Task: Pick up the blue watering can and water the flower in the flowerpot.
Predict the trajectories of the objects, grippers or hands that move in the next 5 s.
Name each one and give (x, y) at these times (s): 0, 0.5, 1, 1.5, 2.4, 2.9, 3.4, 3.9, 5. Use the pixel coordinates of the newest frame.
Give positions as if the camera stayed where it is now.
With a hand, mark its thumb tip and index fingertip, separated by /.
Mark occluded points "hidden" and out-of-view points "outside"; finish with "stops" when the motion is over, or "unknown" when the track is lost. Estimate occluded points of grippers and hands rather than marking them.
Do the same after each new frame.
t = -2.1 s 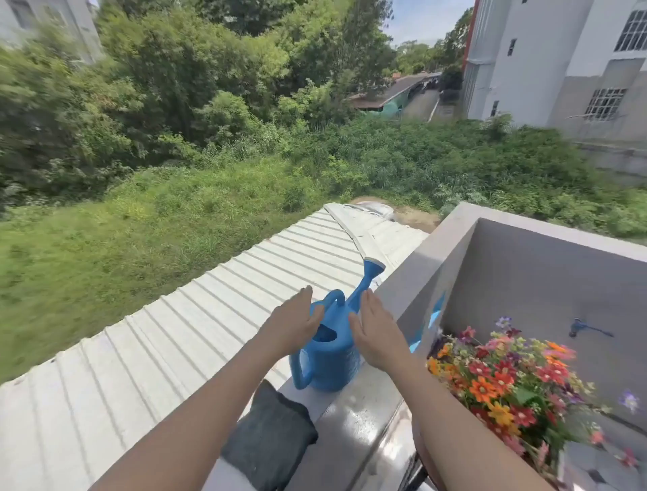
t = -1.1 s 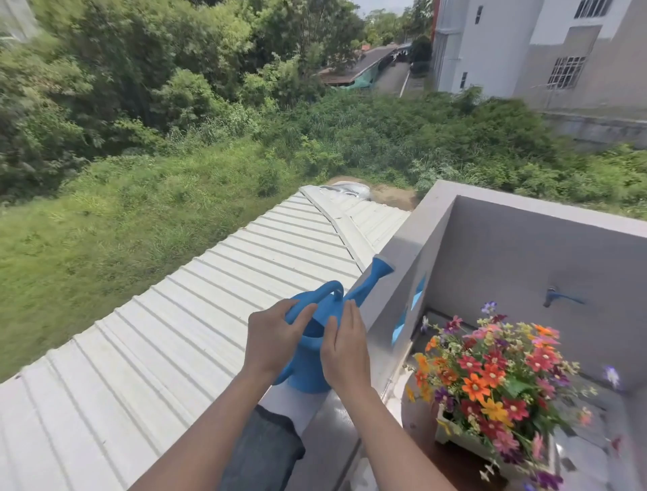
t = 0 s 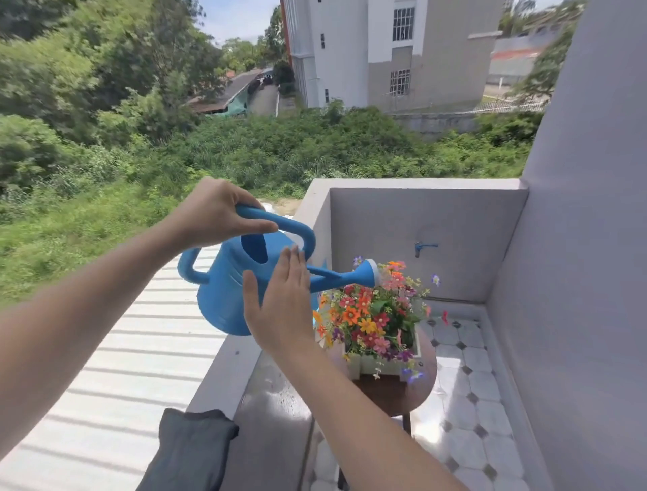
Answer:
blue watering can: (243, 283) (211, 276) (204, 262) (199, 291) (222, 276) (248, 270) (263, 260) (285, 243) (255, 249)
left hand: (278, 226)/(269, 221) (267, 221)/(259, 215) (267, 205)/(255, 199) (275, 233)/(263, 228) (292, 215)/(274, 213) (314, 215)/(298, 213) (315, 210)/(301, 209) (341, 196)/(325, 194) (317, 204)/(300, 202)
right hand: (249, 269)/(289, 244) (223, 268)/(264, 243) (221, 247)/(260, 226) (223, 274)/(262, 252) (248, 255)/(279, 236) (269, 253)/(294, 235) (275, 258)/(294, 225) (297, 238)/(316, 210) (267, 245)/(289, 221)

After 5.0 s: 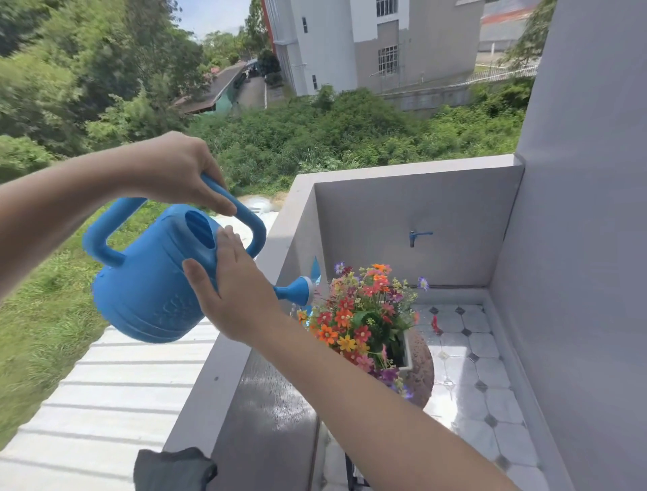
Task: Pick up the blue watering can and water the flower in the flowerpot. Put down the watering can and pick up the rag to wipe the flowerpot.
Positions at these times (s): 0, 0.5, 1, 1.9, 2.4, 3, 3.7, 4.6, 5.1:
blue watering can: (160, 275) (160, 279) (153, 318) (171, 309) (158, 287) (172, 301) (176, 374) (200, 335) (202, 346)
left hand: (242, 214)/(226, 212) (240, 201)/(224, 204) (240, 240)/(225, 241) (256, 228)/(239, 228) (236, 216)/(218, 216) (232, 216)/(217, 218) (183, 279)/(176, 286) (163, 316)/(172, 327) (177, 330)/(178, 332)
right hand: (189, 264)/(223, 232) (181, 260)/(218, 225) (186, 298)/(218, 258) (206, 283)/(233, 244) (192, 266)/(217, 231) (195, 271)/(219, 236) (172, 346)/(188, 320) (199, 320)/(206, 299) (208, 326)/(210, 307)

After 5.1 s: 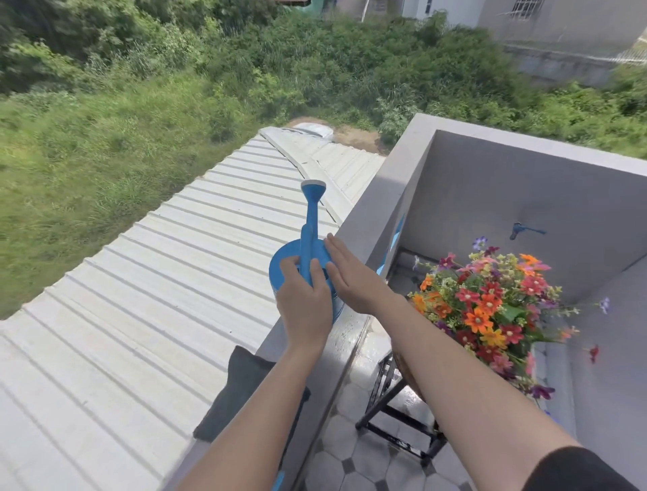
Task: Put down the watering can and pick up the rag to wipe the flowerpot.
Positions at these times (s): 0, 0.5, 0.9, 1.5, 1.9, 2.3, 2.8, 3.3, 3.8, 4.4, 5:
dark grey and yellow rag: (246, 395) (246, 395) (256, 406) (364, 478) outside (466, 439) (446, 357) (486, 296) (483, 266) (509, 275) (496, 318)
pale green flowerpot with colorful flowers: (485, 329) (485, 329) (485, 329) (485, 329) (485, 329) (485, 329) (476, 318) (485, 292) (488, 290) (496, 291) (496, 284)
left hand: (311, 259)/(306, 260) (231, 337)/(232, 347) (247, 362)/(233, 381) (347, 437)/(354, 419) (447, 474)/(440, 442) (418, 401)/(441, 405) (418, 345)/(415, 340) (487, 300)/(451, 275) (470, 273)/(475, 257) (490, 284)/(505, 267) (477, 335)/(497, 315)
right hand: (328, 262)/(328, 239) (319, 351)/(335, 338) (281, 377)/(298, 379) (393, 388)/(399, 391) (496, 460)/(497, 436) (532, 403)/(522, 378) (525, 345)/(508, 358) (509, 300)/(520, 310) (523, 286)/(534, 304) (528, 291)/(542, 308) (532, 287)/(545, 305)

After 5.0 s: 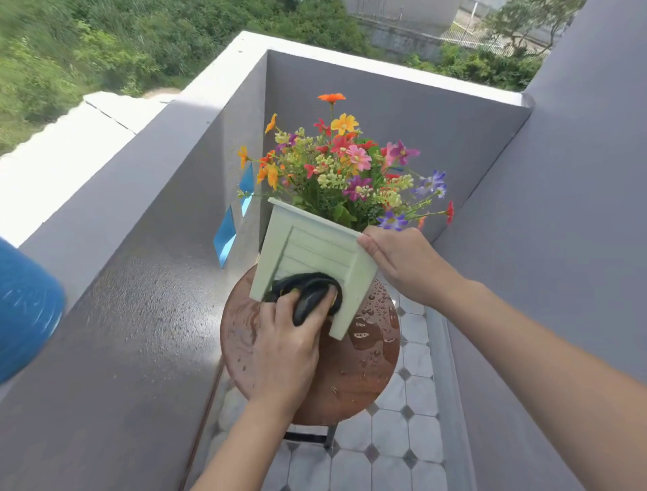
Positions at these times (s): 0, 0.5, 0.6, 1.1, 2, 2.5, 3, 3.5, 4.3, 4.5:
dark grey and yellow rag: (306, 295) (336, 280) (341, 264) (342, 275) (273, 218) (315, 258) (244, 214) (235, 280) (286, 273) (330, 247)
pale green flowerpot with colorful flowers: (321, 241) (327, 234) (326, 232) (330, 230) (319, 238) (317, 232) (308, 240) (305, 258) (323, 264) (349, 264)
left hand: (313, 316)/(329, 283) (350, 295)/(361, 272) (359, 286)/(366, 259) (350, 308)/(358, 285) (290, 231)/(282, 212) (315, 279)/(323, 260) (260, 224)/(252, 209) (262, 218)/(259, 244) (304, 236)/(305, 261) (337, 269)/(343, 237)
right hand: (360, 236)/(380, 257) (363, 228)/(382, 250) (364, 226)/(382, 250) (365, 226)/(384, 249) (359, 230)/(379, 252) (355, 228)/(376, 249) (347, 237)/(364, 256) (342, 245)/(361, 264) (360, 244)/(366, 270) (389, 247)/(389, 274)

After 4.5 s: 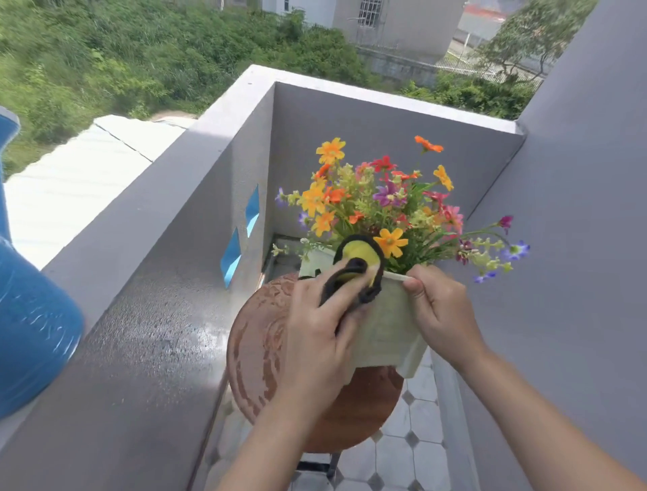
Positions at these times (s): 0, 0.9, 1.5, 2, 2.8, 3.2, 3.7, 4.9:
dark grey and yellow rag: (355, 268) (333, 283) (347, 277) (375, 267) (364, 332) (348, 260) (350, 250) (304, 305)
pale green flowerpot with colorful flowers: (376, 285) (387, 273) (392, 277) (393, 276) (381, 274) (383, 270) (383, 271) (386, 292)
left hand: (362, 290)/(367, 259) (345, 279)/(344, 295) (362, 277)/(362, 291) (392, 273)/(381, 271) (362, 356)/(383, 328) (352, 271)/(349, 254) (364, 262)/(357, 235) (319, 254)/(305, 270)
right hand: (411, 269)/(409, 295) (439, 260)/(446, 288) (444, 267)/(446, 295) (433, 264)/(441, 292) (421, 253)/(437, 283) (423, 250)/(441, 278) (426, 247)/(439, 276) (459, 275)/(444, 287)

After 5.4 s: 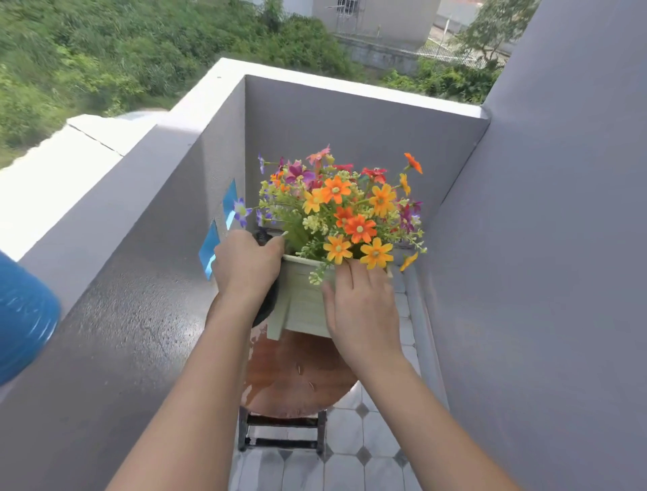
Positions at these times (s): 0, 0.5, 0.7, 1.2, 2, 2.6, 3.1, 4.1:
dark grey and yellow rag: (267, 289) (285, 249) (311, 253) (326, 236) (320, 244) (287, 235) (269, 281) (275, 275)
pale green flowerpot with colorful flowers: (321, 273) (338, 267) (354, 268) (368, 265) (369, 263) (352, 275) (343, 276) (341, 287)
left hand: (274, 239)/(258, 259) (305, 240)/(308, 236) (313, 254)/(324, 227) (322, 236)/(331, 220) (324, 248)/(325, 235) (290, 230)/(291, 236) (290, 235)/(280, 249) (285, 266)/(286, 285)
right hand: (330, 281)/(342, 272) (344, 249)/(358, 270) (375, 257)/(380, 276) (396, 251)/(396, 268) (406, 248)/(407, 270) (396, 262)/(395, 284) (400, 253)/(385, 271) (378, 272)/(379, 281)

